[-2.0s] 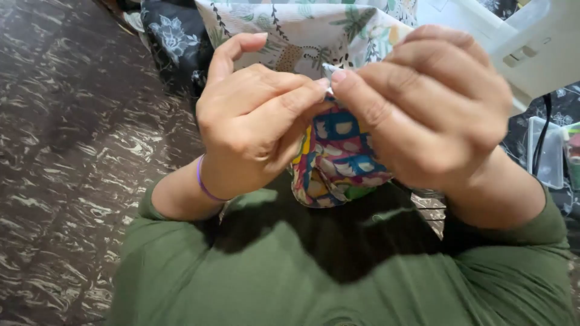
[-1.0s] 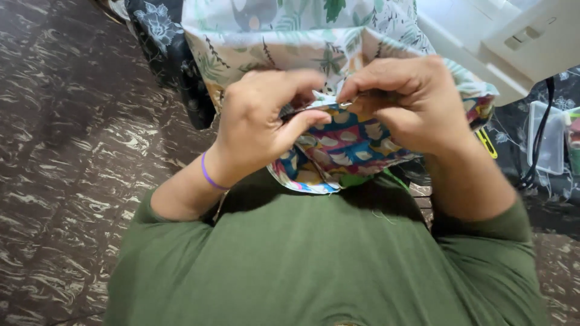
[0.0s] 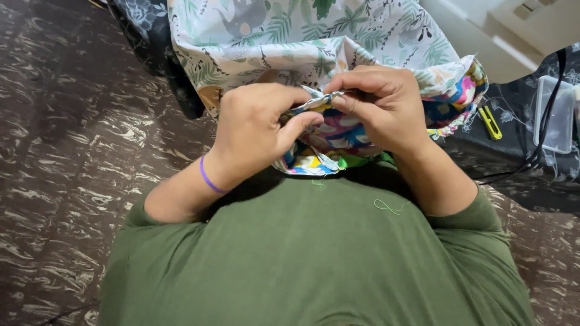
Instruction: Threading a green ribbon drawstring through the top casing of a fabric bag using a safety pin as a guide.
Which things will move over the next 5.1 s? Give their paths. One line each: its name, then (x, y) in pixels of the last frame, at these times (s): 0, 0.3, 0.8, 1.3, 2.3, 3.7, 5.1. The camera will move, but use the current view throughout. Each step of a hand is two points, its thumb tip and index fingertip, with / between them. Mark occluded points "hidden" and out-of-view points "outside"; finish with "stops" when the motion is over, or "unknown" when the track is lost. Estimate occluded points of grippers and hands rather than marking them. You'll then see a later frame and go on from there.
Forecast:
leaf-print fabric bag with colorful lining: (317, 63) (316, 61) (317, 60) (311, 60) (317, 52) (331, 46) (321, 56)
green ribbon: (358, 161) (358, 161) (358, 161) (358, 161) (358, 161) (375, 146) (319, 168)
left hand: (322, 117)/(309, 104) (311, 104)/(310, 105) (315, 111)/(285, 126) (319, 113)/(295, 120) (327, 120)/(296, 81) (221, 6)/(244, 4) (321, 84)/(311, 85)
right hand: (331, 97)/(328, 90) (320, 104)/(320, 94) (345, 81)/(334, 82) (338, 104)/(336, 72) (324, 115)/(305, 78) (387, 90)/(372, 85) (352, 75)/(351, 75)

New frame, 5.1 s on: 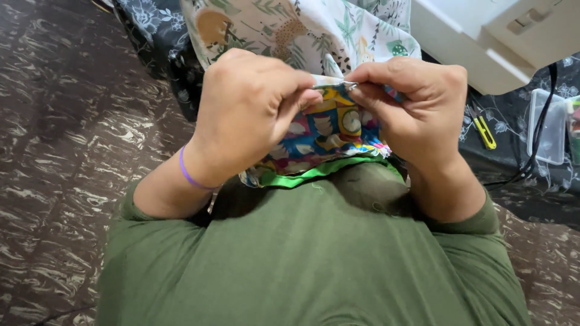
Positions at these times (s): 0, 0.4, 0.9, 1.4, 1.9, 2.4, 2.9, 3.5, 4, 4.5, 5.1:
leaf-print fabric bag with colorful lining: (322, 63) (327, 56) (317, 68) (316, 61) (311, 64) (305, 65) (305, 63) (302, 69) (309, 72) (319, 76) (342, 66)
green ribbon: (317, 172) (317, 173) (317, 170) (319, 166) (321, 171) (314, 169) (310, 169) (311, 167) (321, 167) (348, 157) (360, 150)
left hand: (321, 91)/(312, 92) (336, 89)/(317, 89) (311, 103)/(282, 124) (303, 100)/(271, 100) (315, 102)/(305, 102) (322, 114)/(284, 89) (306, 99)/(293, 111) (302, 99)/(275, 118) (264, 109)/(244, 132) (225, 119)/(209, 130) (260, 65)/(247, 96)
right hand: (351, 83)/(350, 82) (350, 86)/(342, 82) (372, 75)/(357, 74) (444, 37)/(429, 52) (323, 106)/(321, 101) (311, 99)/(314, 98) (326, 86)/(318, 92) (348, 80)/(337, 71) (420, 46)/(402, 38) (456, 57)/(460, 33) (459, 89)/(474, 46)

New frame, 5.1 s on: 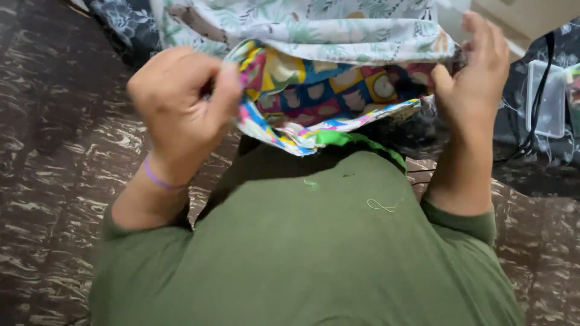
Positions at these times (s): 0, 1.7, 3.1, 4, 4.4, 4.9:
leaf-print fabric bag with colorful lining: (322, 54) (273, 31) (288, 53) (288, 47) (284, 45) (285, 43)
green ribbon: (349, 139) (262, 134) (291, 134) stops
left hand: (231, 61)/(222, 95) (150, 42)/(123, 49) (310, 79)/(292, 51) (301, 75)/(292, 75) (283, 65)/(275, 68) (226, 68)/(243, 66)
right hand: (448, 68)/(460, 21) (370, 39)/(375, 34) (319, 91)/(313, 69) (310, 77)/(313, 72) (319, 65)/(320, 64) (380, 25)/(392, 43)

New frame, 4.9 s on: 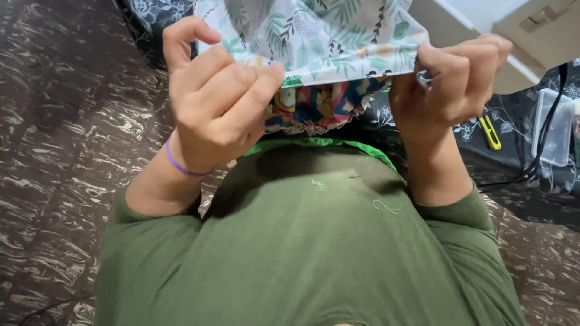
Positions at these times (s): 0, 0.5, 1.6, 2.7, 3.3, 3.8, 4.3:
leaf-print fabric bag with colorful lining: (322, 54) (313, 52) (299, 38) (360, 33) (342, 45) (349, 52) (361, 42)
green ribbon: (319, 142) (312, 137) (304, 134) (338, 87) (326, 129) (335, 131) (348, 135)
left hand: (267, 74)/(280, 73) (150, 75)/(171, 44) (271, 63)/(287, 66) outside (331, 87)/(321, 73) (348, 99)/(339, 101) (346, 113)/(352, 86)
right hand: (415, 47)/(422, 64) (447, 36)/(463, 40) (316, 73)/(303, 66) (406, 27)/(403, 21) (381, 69)/(382, 64) (353, 101)/(358, 89) (353, 113)/(351, 97)

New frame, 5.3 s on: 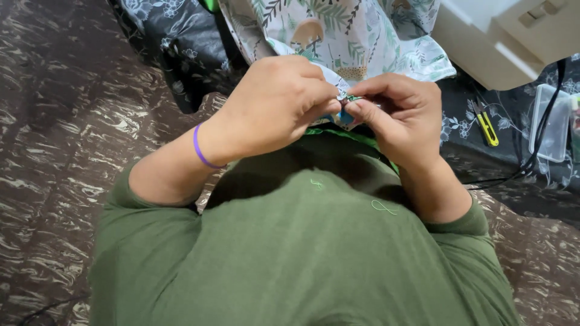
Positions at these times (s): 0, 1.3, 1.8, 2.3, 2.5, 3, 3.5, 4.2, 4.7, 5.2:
leaf-print fabric bag with colorful lining: (344, 50) (319, 52) (333, 62) (326, 47) (326, 53) (333, 52) (333, 49) (325, 48) (333, 47) (336, 48)
green ribbon: (344, 134) (282, 132) (289, 137) (301, 133) (296, 137) (292, 139) (288, 136) (291, 133) (293, 140) (298, 140)
right hand: (349, 101)/(351, 97) (430, 65)/(443, 29) (370, 42)/(395, 5) unknown

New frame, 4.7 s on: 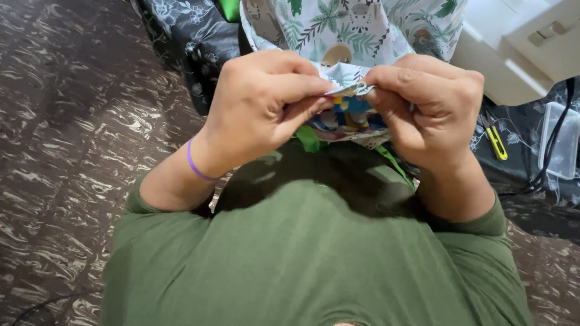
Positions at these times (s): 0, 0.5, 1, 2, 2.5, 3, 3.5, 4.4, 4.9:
leaf-print fabric bag with colorful lining: (353, 54) (356, 56) (351, 57) (354, 56) (354, 63) (354, 71) (353, 70) (362, 71) (360, 77)
green ribbon: (310, 140) (315, 141) (318, 139) (343, 123) (398, 161) (402, 163) (401, 160) (320, 128) (324, 136)
left hand: (334, 100)/(333, 89) (347, 96)/(324, 79) (337, 95)/(329, 97) (327, 88)/(330, 85) (315, 109)/(304, 111) (335, 107)/(338, 101) (331, 105)/(334, 112) (356, 87)/(358, 89) (345, 107)/(357, 84)
right hand: (368, 85)/(367, 84) (353, 97)/(344, 81) (357, 88)/(351, 81) (379, 65)/(376, 58) (386, 59)/(383, 62) (390, 56)/(389, 62) (388, 59)/(387, 64) (379, 68)/(379, 71) (383, 57)/(388, 32)

